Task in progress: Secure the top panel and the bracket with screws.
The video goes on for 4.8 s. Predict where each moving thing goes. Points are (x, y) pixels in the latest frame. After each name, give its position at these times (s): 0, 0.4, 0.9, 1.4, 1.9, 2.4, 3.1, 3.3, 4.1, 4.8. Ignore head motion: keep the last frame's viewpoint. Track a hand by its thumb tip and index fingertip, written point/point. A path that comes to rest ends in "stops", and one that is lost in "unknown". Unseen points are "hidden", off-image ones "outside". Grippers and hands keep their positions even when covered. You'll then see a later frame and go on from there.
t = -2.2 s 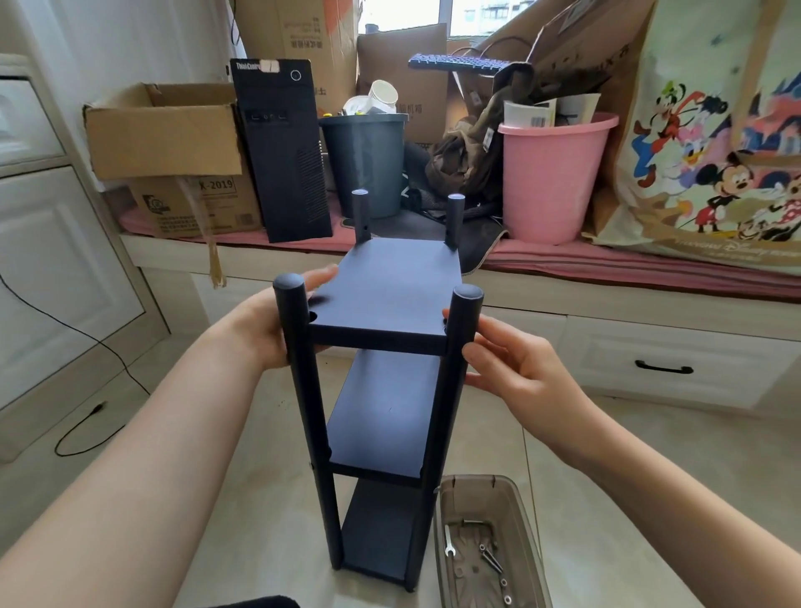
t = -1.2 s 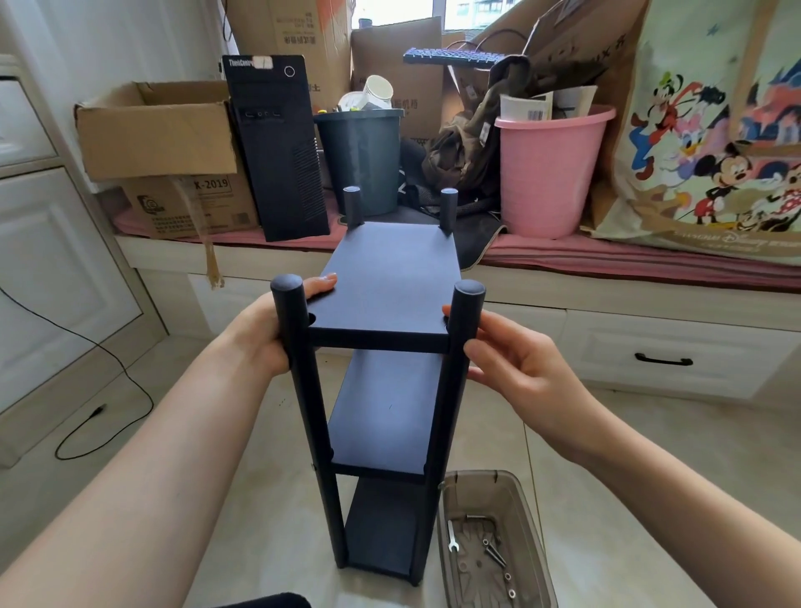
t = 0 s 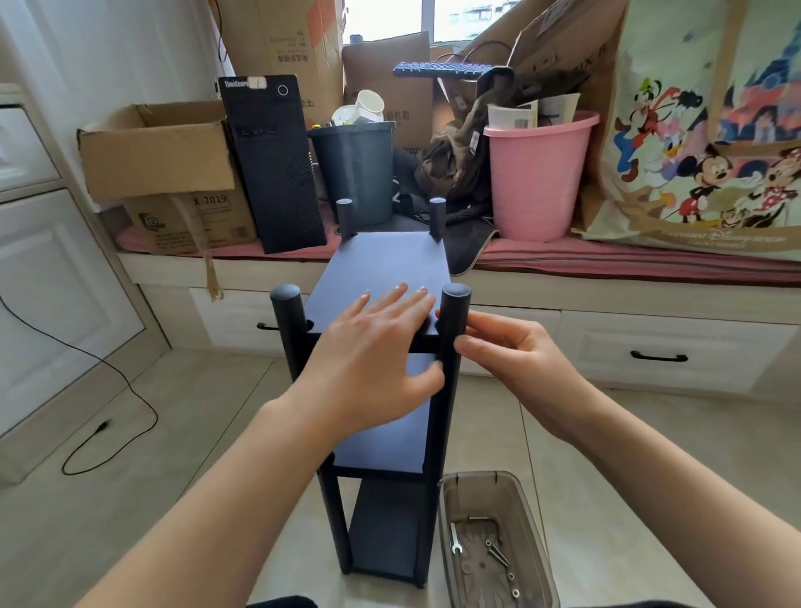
black three-tier shelf rack: (382, 407) (384, 410) (395, 410) (413, 415) (421, 391) (439, 387) (438, 393) (434, 398) (353, 400) (179, 447)
small metal nut: hidden hidden hidden hidden hidden hidden (453, 512) (462, 450) (383, 367) (195, 399)
left hand: (445, 353)/(436, 280) (471, 348)/(439, 299) (459, 344)/(430, 317) (457, 335)/(433, 312) (454, 333)/(429, 318) (456, 343)/(434, 306) (457, 334)/(432, 317) (458, 338)/(431, 310) (367, 317)/(349, 284) (70, 383)/(97, 390)
right hand: (458, 344)/(438, 312) (457, 341)/(453, 289) (505, 339)/(485, 336) (497, 497)/(489, 494) (494, 531)/(489, 538) (487, 535)/(482, 535) (451, 513)/(452, 506) (464, 453)/(460, 452) (381, 365)/(363, 381) (197, 395)/(186, 413)

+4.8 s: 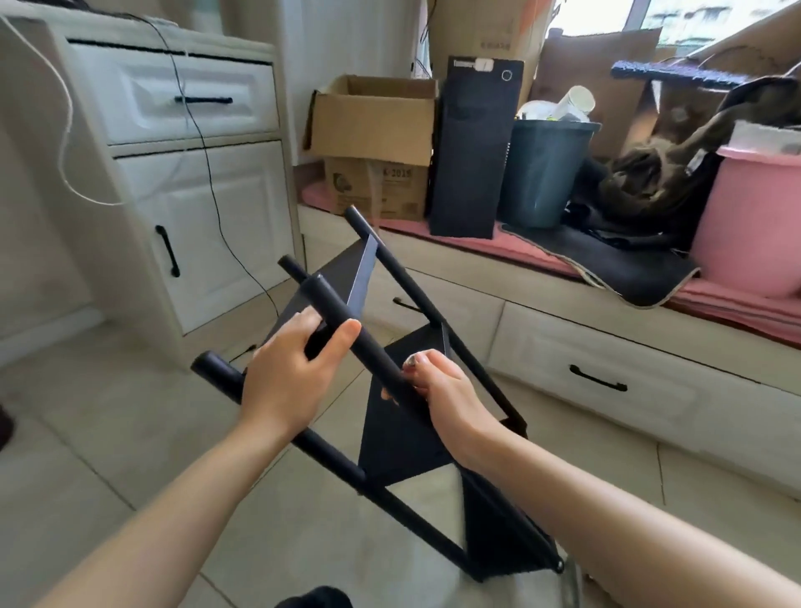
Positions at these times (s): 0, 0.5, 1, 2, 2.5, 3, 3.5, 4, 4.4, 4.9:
black three-tier shelf rack: (403, 407) (364, 429) (371, 450) (359, 449) (371, 452) (368, 454) (367, 458) (358, 451) stops
small metal nut: (411, 364) (325, 449) (328, 493) (316, 449) hidden hidden hidden hidden (281, 538) hidden
left hand: (353, 320)/(350, 331) (255, 464)/(254, 441) (270, 533)/(262, 504) (264, 558)/(279, 469) (264, 564)/(272, 501) (263, 570)/(253, 515) (262, 575)/(253, 517) (266, 573)/(283, 480) (268, 573)/(287, 487) (271, 573)/(289, 493)
right hand: (414, 360)/(400, 374) (324, 438)/(325, 457) (326, 482)/(324, 496) (317, 441)/(312, 449) (296, 390)/(300, 398) (279, 395)/(284, 389) (283, 394)/(285, 387) (289, 422)/(289, 424) (283, 535)/(280, 541) (269, 554)/(271, 560)

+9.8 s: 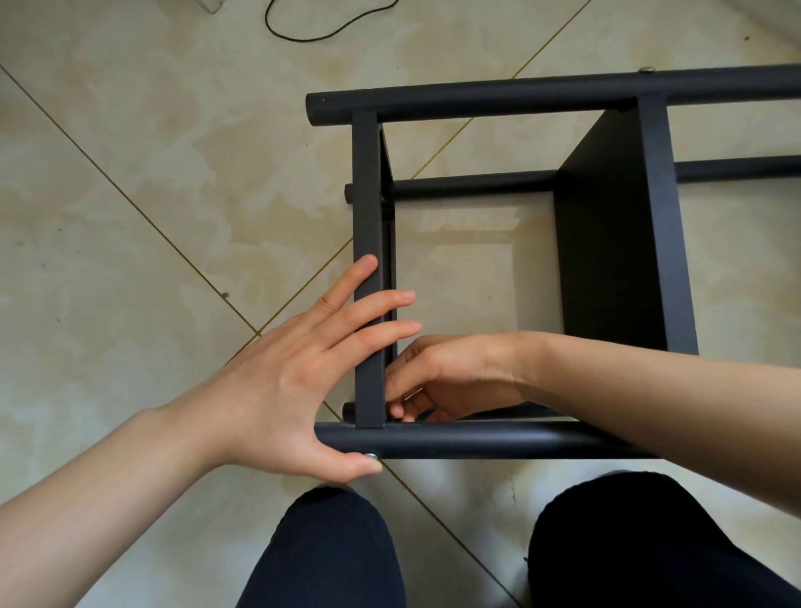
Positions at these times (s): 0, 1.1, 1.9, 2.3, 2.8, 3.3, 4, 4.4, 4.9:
black three-tier shelf rack: (618, 261) (618, 261) (618, 260) (618, 260) (618, 260) (620, 267) (640, 296) (639, 279) hidden
left hand: (384, 464)/(422, 322) (386, 465)/(408, 350) (387, 464)/(411, 348) (386, 466)/(413, 344) (385, 469)/(415, 344) (384, 462)/(416, 334) (393, 456)/(338, 361) (406, 413)/(369, 345) (372, 380)/(271, 160)
right hand: (378, 409)/(384, 420) (378, 412)/(384, 422) (378, 413)/(392, 420) (376, 411)/(388, 415) (378, 410)/(374, 414) (382, 410)/(391, 415) (400, 422)/(405, 434) (380, 436)/(391, 405) unknown

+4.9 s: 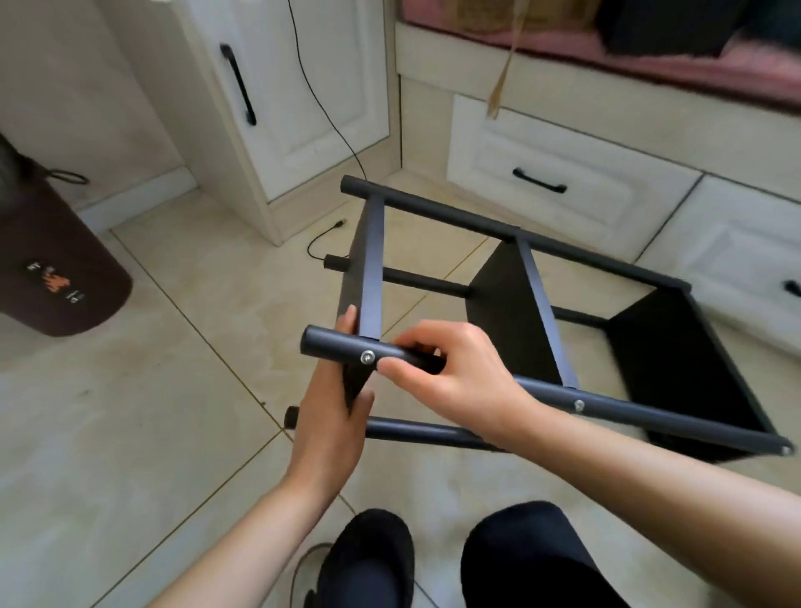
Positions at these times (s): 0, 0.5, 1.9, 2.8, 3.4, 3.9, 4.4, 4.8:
black three-tier shelf rack: (516, 326) (660, 340) outside outside outside outside outside outside
left hand: (364, 383)/(349, 307) (519, 209)/(568, 25) unknown
right hand: (378, 357)/(382, 360) outside/(696, 161) outside unknown

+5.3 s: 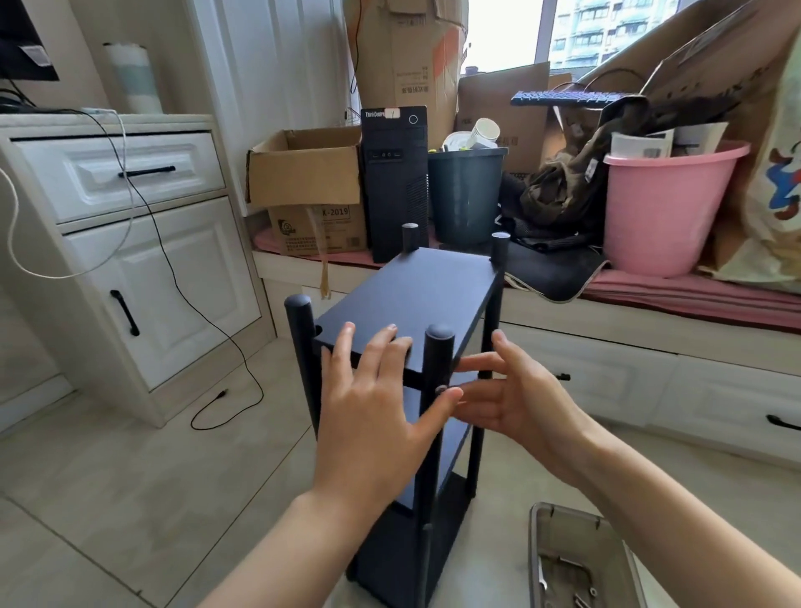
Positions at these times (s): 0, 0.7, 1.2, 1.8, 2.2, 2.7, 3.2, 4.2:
black three-tier shelf rack: (413, 439) (412, 438) (404, 428) (385, 419) (387, 418) (406, 437) (421, 436) (424, 435)
left hand: (452, 386)/(406, 342) (436, 388)/(398, 351) (371, 376)/(361, 339) (296, 381)/(323, 321) (328, 361)/(357, 326) (413, 364)/(422, 316) (422, 356)/(452, 315) (424, 355)/(455, 314)
right hand: (489, 335)/(450, 369) (442, 326)/(428, 329) (463, 335)/(450, 335) (479, 354)/(494, 327) (477, 359)/(491, 318) (495, 386)/(492, 379) (482, 409)/(487, 409) (481, 410)/(487, 408)

